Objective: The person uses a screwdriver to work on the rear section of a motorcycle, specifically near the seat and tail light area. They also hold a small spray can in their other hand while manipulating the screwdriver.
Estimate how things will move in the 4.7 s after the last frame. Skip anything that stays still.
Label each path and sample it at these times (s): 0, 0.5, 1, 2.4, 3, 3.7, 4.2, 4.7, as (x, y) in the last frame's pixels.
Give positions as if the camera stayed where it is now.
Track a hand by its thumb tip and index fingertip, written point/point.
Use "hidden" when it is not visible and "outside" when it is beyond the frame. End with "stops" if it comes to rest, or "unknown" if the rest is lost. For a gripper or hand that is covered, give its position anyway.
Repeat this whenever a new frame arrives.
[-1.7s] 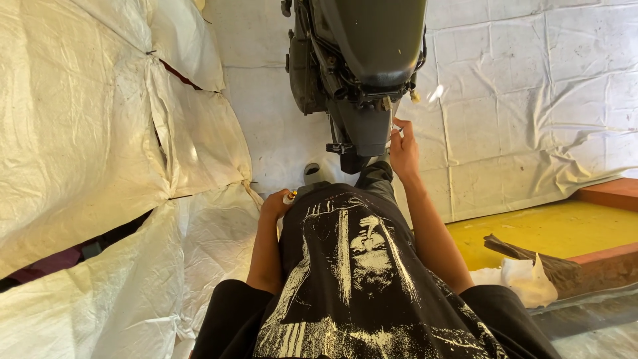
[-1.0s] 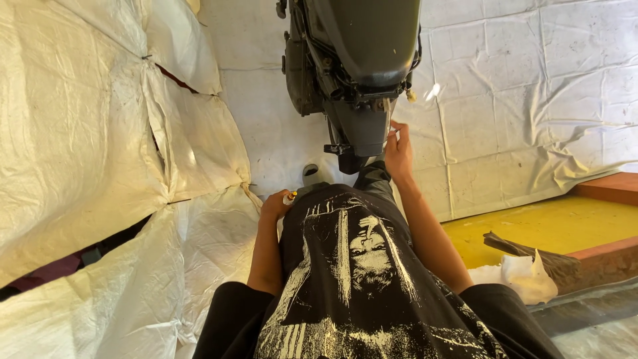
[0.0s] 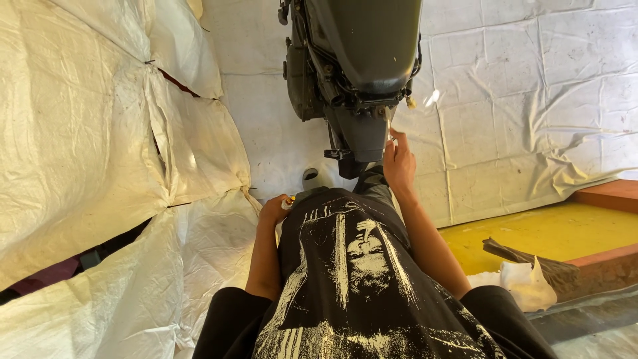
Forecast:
small toothbrush-like tool: (389, 128) (390, 125) (387, 121) (390, 127) (396, 119) (399, 111) (408, 108) (408, 109)
small spray bottle with gold top: (287, 202) (288, 202) (288, 203) (283, 204) (302, 208) (333, 217) (344, 219) (348, 216)
left hand: (293, 207)/(290, 204) (294, 206)/(290, 204) (293, 207)/(290, 206) (292, 211)/(288, 204) (312, 215)/(306, 206) (345, 217)/(336, 213) (356, 220)/(347, 216) (359, 218)/(350, 213)
right hand: (391, 143)/(388, 133) (393, 138)/(390, 128) (391, 134)/(387, 125) (397, 142)/(392, 130) (412, 122)/(400, 114) (413, 110)/(401, 109) (428, 107)/(416, 104) (422, 107)/(410, 104)

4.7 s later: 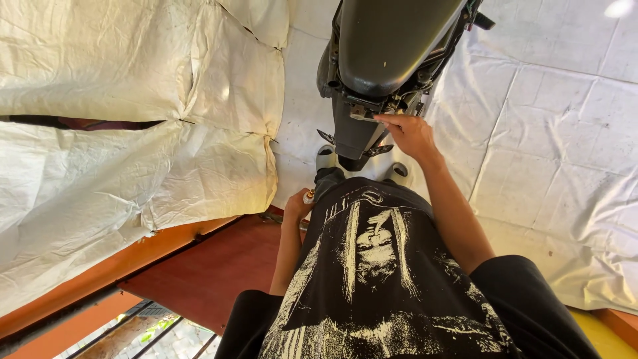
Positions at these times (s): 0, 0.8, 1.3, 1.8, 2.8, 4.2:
small toothbrush-like tool: (372, 120) (365, 117) (377, 112) (358, 109) (369, 118) (369, 117)
small spray bottle with gold top: (308, 197) (295, 185) (283, 171) (265, 155) (249, 155) (249, 161)
left hand: (315, 204)/(312, 196) (300, 192)/(299, 184) (288, 173)/(287, 173) (267, 163)/(268, 157) (256, 164)/(254, 157) (255, 171)/(255, 162)
right hand: (387, 124)/(376, 116) (377, 126)/(371, 116) (383, 122)/(384, 125) (358, 121)/(359, 130) (366, 125)/(367, 139) (367, 126)/(367, 136)

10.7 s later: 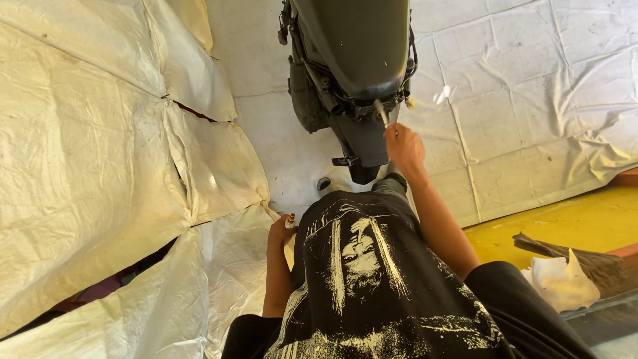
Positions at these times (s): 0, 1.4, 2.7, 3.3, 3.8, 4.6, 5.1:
small toothbrush-like tool: (385, 119) (365, 119) (371, 121) (369, 122) (378, 118) (385, 136) (402, 179)
small spray bottle with gold top: (290, 222) (291, 226) (291, 228) (290, 229) (294, 230) (311, 230) (319, 176)
left hand: (299, 228)/(295, 220) (301, 232)/(294, 224) (300, 235)/(294, 227) (300, 236)/(293, 228) (304, 237)/(297, 230) (329, 223)/(305, 219) (324, 175)/(315, 152)
right hand: (391, 130)/(385, 140) (373, 126)/(377, 133) (379, 123)/(388, 125) (379, 125)/(388, 133) (390, 117)/(396, 124) (397, 140)/(402, 145) (408, 181)/(406, 186)

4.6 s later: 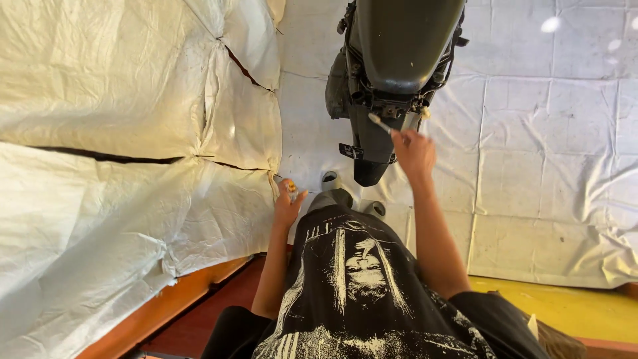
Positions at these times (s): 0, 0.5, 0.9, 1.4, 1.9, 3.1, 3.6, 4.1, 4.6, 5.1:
small toothbrush-like tool: (386, 128) (392, 180) (366, 161) (326, 154) (318, 139) (337, 130) (347, 104) (345, 86) (355, 87) (354, 90)
small spray bottle with gold top: (291, 189) (312, 137) (304, 86) (301, 61) (303, 59) (301, 75) (293, 78) (292, 74) (290, 56) (304, 59)
left hand: (308, 189)/(290, 180) (318, 140)/(316, 113) (308, 90)/(313, 67) (304, 63)/(313, 43) (309, 66)/(317, 47) (308, 83)/(319, 66) (301, 84)/(310, 69) (302, 81)/(303, 63) (306, 60)/(300, 53) (320, 68)/(313, 63)
right hand: (394, 134)/(398, 142) (396, 184)/(394, 189) (368, 167)/(366, 174) (327, 159)/(328, 167) (319, 143)/(320, 151) (333, 133)/(330, 136) (342, 115)/(339, 114) (343, 98)/(343, 104) (356, 100)/(353, 105) (355, 103)/(351, 107)

